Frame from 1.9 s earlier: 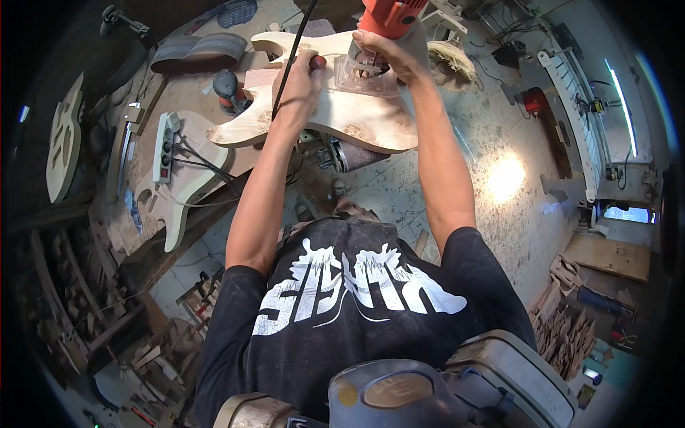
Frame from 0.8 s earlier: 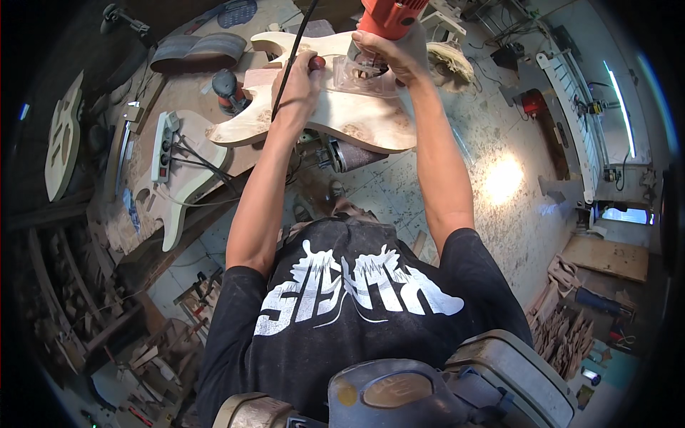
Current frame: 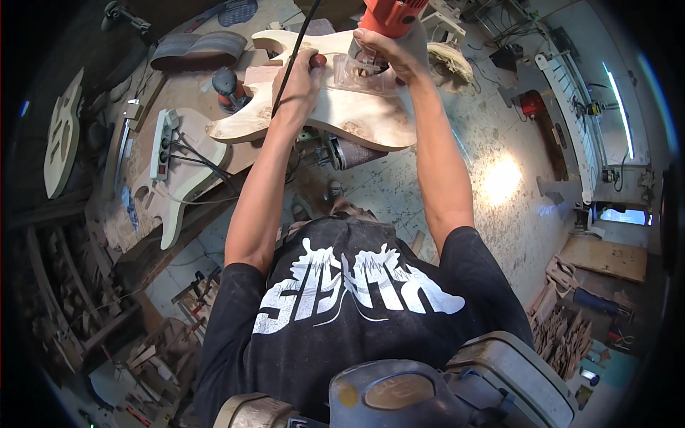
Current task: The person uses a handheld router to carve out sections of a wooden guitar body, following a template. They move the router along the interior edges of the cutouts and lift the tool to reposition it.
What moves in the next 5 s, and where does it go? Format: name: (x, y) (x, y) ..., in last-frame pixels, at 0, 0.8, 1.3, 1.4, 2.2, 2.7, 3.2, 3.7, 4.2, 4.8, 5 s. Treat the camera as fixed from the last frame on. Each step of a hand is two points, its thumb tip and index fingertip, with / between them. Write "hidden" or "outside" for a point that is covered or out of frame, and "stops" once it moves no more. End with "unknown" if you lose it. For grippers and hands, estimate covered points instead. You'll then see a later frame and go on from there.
orange handheld router with clear base: (381, 29) (382, 38) (383, 43) (384, 43) (383, 43) (383, 37) (383, 44) (390, 47) (401, 39) (412, 24) (412, 30)
left hand: (317, 67)/(313, 53) (318, 75)/(312, 60) (319, 77)/(315, 64) (319, 78)/(315, 65) (319, 81)/(313, 65) (317, 74)/(311, 59) (318, 78)/(311, 62) (320, 81)/(316, 65) (333, 72)/(328, 58) (350, 46)/(344, 32) (348, 61)/(341, 45)
right hand: (360, 35)/(370, 25) (360, 43)/(367, 36) (359, 49)/(367, 39) (360, 50)/(368, 39) (361, 49)/(368, 39) (359, 41)/(364, 32) (358, 48)/(360, 37) (365, 51)/(373, 37) (379, 41)/(392, 26) (403, 11)/(411, 13) (395, 26)/(400, 29)

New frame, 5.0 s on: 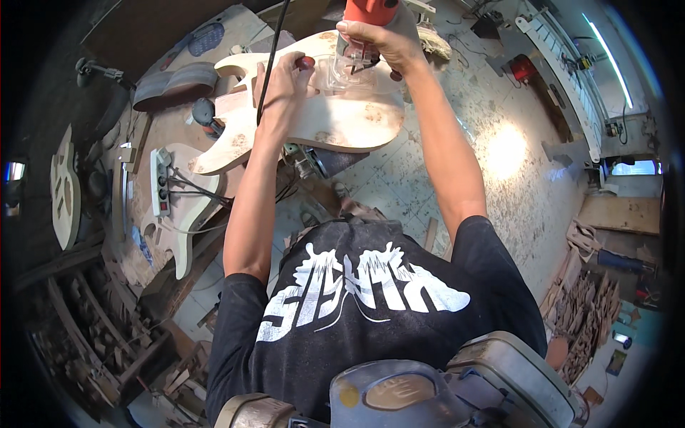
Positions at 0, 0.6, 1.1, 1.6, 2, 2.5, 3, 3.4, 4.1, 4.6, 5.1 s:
orange handheld router with clear base: (365, 21) (368, 24) (363, 20) (356, 20) (352, 20) (344, 20) (341, 17) (335, 17) (324, 17) stops
left hand: (310, 68)/(301, 54) (315, 69)/(309, 58) (313, 62)/(304, 50) (310, 61)/(300, 53) (305, 62)/(295, 53) (295, 64)/(288, 53) (296, 63)/(288, 53) (292, 63)/(283, 53) (286, 64)/(276, 56) (281, 66)/(270, 58) (281, 69)/(271, 60)
right hand: (342, 23)/(350, 25) (348, 29)/(356, 18) (343, 26)/(353, 18) (336, 23)/(349, 5) (329, 26)/outside (322, 27)/outside (318, 23)/outside (313, 23)/outside (301, 28)/(313, 3) (296, 28)/(309, 1) (296, 31)/(307, 7)

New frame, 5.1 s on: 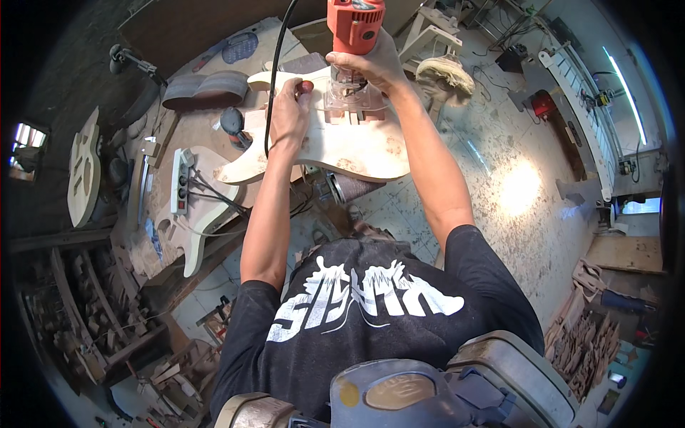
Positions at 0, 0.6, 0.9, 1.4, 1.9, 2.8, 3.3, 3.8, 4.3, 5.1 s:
orange handheld router with clear base: (353, 48) (358, 57) (359, 61) (361, 69) (364, 76) (375, 78) (382, 78) (385, 78) (426, 46) (440, 27)
pale wooden guitar body with burl marks and cutouts: (332, 126) (332, 126) (332, 126) (332, 126) (332, 126) (332, 126) (332, 126) (332, 126) (332, 126) (314, 138)
left hand: (311, 91)/(302, 81) (312, 98)/(304, 88) (310, 103)/(301, 92) (310, 112)/(303, 97) (309, 116)/(302, 102) (317, 115)/(312, 102) (322, 115)/(316, 102) (325, 115)/(319, 100) (312, 128)/(299, 108) (247, 165)/(259, 166)
right hand: (330, 58)/(341, 35) (332, 67)/(347, 41) (331, 74)/(346, 49) (334, 80)/(348, 57) (334, 89)/(351, 65) (346, 91)/(358, 66) (353, 93)/(368, 62) (358, 89)/(373, 66) (400, 30)/outside (426, 31)/outside

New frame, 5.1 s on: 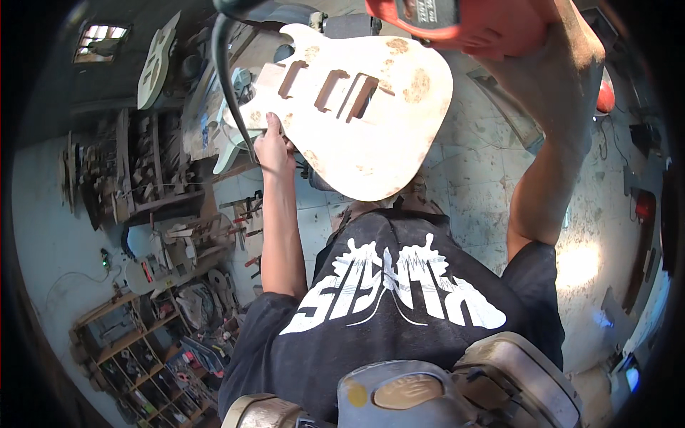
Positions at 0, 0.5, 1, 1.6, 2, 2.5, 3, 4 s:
orange handheld router with clear base: (487, 27) (493, 23) (511, 40) (493, 29) (449, 12) (481, 29) (374, 55) (346, 36)
pale wooden guitar body with burl marks and cutouts: (351, 105) (348, 97) (359, 82) (370, 85) (371, 83) (363, 82) (374, 86) (371, 95)
left hand: (269, 113)/(283, 116) (266, 83)/(277, 97) (289, 52)/(289, 64) (349, 83)/(296, 65) (344, 97)/(301, 71) (324, 80)/(325, 36) (320, 64)/(321, 31) (314, 91)/(310, 76)
right hand: (465, 28)/outside (474, 28)/outside (483, 42)/outside (482, 42)/outside (452, 29)/outside (450, 58)/outside (307, 57)/outside (293, 72)/(313, 22)

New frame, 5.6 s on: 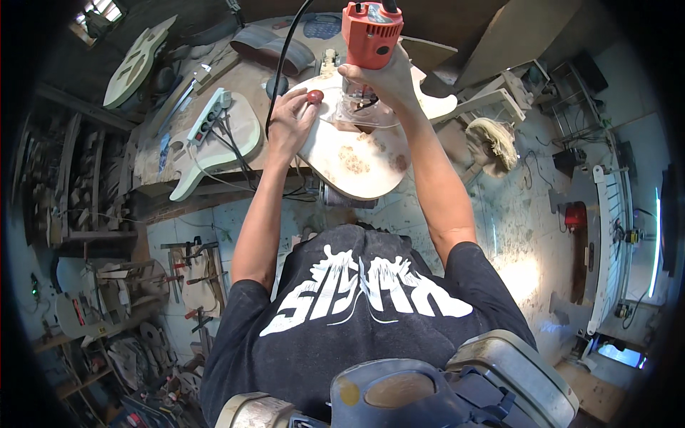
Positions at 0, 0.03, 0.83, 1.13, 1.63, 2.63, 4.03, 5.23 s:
orange handheld router with clear base: (367, 62) (367, 61) (357, 55) (353, 54) (347, 56) (340, 59) (350, 53) (346, 54)
left hand: (315, 107)/(313, 96) (315, 107)/(312, 95) (309, 103)/(304, 92) (306, 103)/(302, 92) (303, 104)/(298, 93) (300, 106)/(291, 97) (307, 106)/(299, 95) (304, 105)/(297, 97)
right hand: (340, 71)/(356, 48) (340, 70)/(356, 47) (331, 65)/(346, 42) (328, 63)/(342, 41) (323, 65)/(336, 42) (315, 70)/(330, 42) (328, 63)/(340, 38) (322, 64)/(337, 37)

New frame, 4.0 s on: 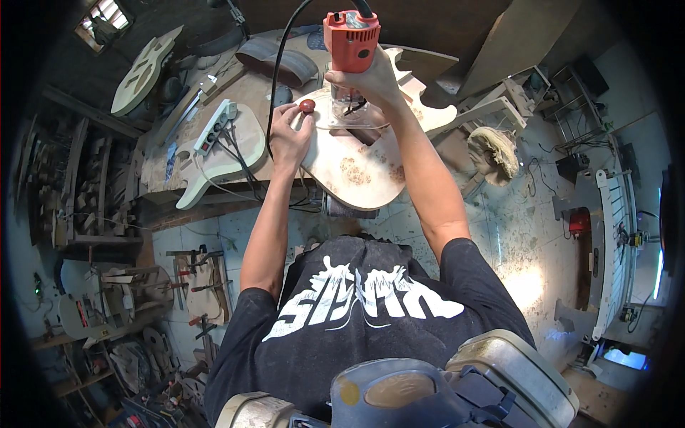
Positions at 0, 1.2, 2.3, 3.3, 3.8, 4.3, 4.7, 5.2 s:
orange handheld router with clear base: (350, 66) (346, 68) (339, 73) (348, 66) (346, 66) (341, 70) (337, 73) (338, 76)
right hand: (328, 77)/(340, 52) (323, 78)/(337, 52) (316, 86)/(329, 58) (324, 77)/(341, 47) (324, 78)/(339, 50) (317, 83)/(332, 55) (315, 86)/(329, 59) (315, 89)/(328, 61)

